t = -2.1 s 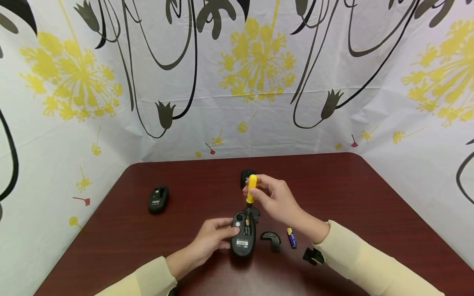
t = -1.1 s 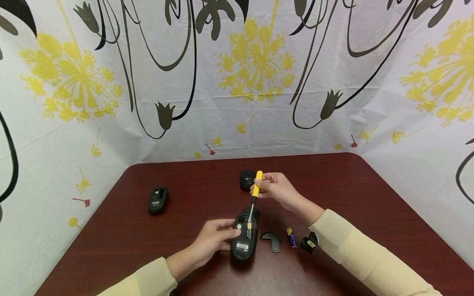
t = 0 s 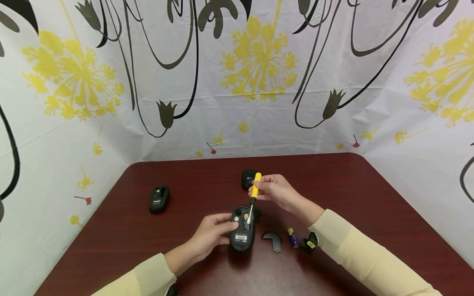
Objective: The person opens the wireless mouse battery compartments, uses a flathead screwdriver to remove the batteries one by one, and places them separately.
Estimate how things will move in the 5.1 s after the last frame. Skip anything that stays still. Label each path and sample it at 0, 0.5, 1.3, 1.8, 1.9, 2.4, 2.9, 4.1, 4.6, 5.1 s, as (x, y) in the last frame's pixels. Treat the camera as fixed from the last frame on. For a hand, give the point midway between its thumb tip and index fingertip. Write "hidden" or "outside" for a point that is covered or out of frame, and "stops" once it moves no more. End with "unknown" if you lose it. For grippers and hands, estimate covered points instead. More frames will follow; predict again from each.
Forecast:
yellow-handled screwdriver: (253, 197) (255, 186) (254, 191) (255, 191) (255, 192) (256, 195) (257, 194) (287, 170) (304, 176) (313, 188)
right hand: (258, 183) (260, 173) (257, 177) (260, 177) (260, 178) (261, 182) (261, 181) (293, 155) (308, 163) (316, 176)

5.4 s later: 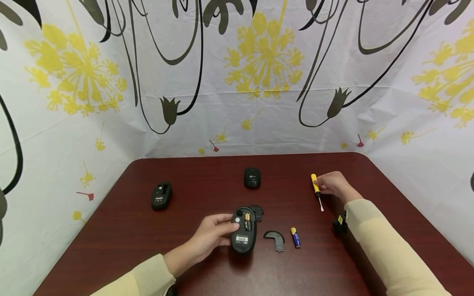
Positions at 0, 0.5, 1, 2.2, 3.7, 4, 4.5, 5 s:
right hand: (319, 181) (320, 183) (318, 183) (320, 183) (297, 178) (281, 184) (265, 202) (257, 214)

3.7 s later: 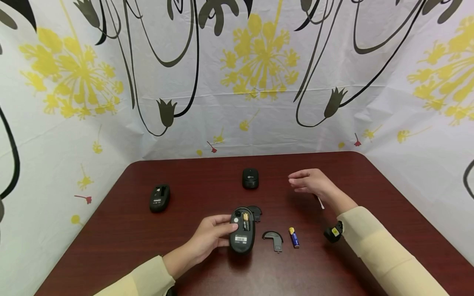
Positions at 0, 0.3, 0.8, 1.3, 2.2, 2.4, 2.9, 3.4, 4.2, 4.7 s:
black and gold battery: (245, 221) (245, 222) (247, 223) (248, 225) (250, 228) (251, 227) (251, 220) (259, 196) (271, 193) (269, 203)
right hand: (294, 178) (279, 185) (263, 203) (255, 215) (253, 223) (254, 222) (254, 213) (264, 192) (273, 186) (274, 199)

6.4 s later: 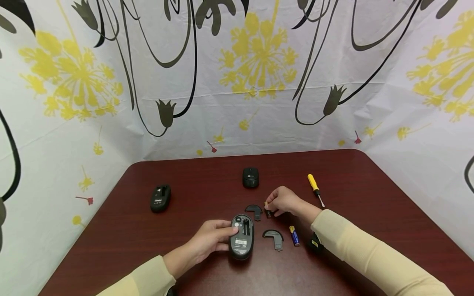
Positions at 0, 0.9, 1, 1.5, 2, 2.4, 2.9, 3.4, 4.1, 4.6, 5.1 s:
left hand: (242, 228) (248, 230) (247, 230) (246, 229) (244, 228) (242, 231) (240, 228) (236, 200) (244, 179) (249, 179) (250, 179)
right hand: (270, 206) (271, 206) (271, 206) (272, 205) (272, 205) (272, 205) (273, 202) (271, 187) (264, 177) (261, 178) (260, 180)

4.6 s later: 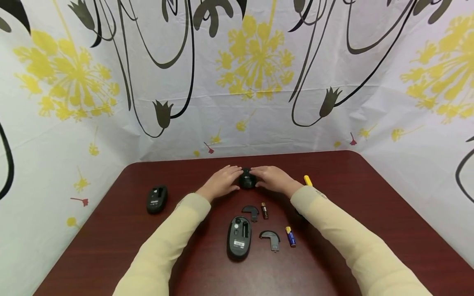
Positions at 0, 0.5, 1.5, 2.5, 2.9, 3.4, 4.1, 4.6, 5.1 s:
black wireless mouse: (247, 178) (247, 179) (247, 179) (243, 172) (242, 174) (243, 181) (244, 187) (244, 196) (244, 200)
curved black battery cover: hidden hidden hidden hidden hidden hidden (246, 174) (246, 182) (246, 187)
left hand: (246, 180) (246, 180) (247, 179) (243, 174) (243, 174) (244, 176) (243, 176) (244, 186) (246, 194)
right hand: (258, 179) (257, 181) (257, 180) (255, 172) (254, 173) (252, 174) (254, 176) (256, 185) (256, 190)

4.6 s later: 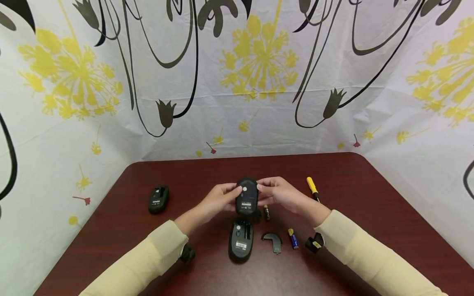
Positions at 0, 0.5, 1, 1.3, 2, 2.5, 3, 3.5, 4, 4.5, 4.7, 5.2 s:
black wireless mouse: (247, 197) (247, 202) (247, 203) (247, 204) (248, 206) (248, 207) (249, 208) (249, 210) (248, 209) stops
curved black battery cover: (249, 183) (249, 188) (249, 189) (249, 190) (250, 191) (250, 192) (251, 193) (251, 193) (251, 189) (252, 185) (253, 182) (263, 174)
left hand: (247, 187) (249, 195) (248, 196) (249, 197) (250, 199) (250, 201) (251, 202) (252, 203) stops
right hand: (259, 186) (259, 192) (259, 193) (258, 188) (251, 193) (251, 194) (252, 195) (253, 194) (253, 192) (255, 187) (257, 183) (271, 174)

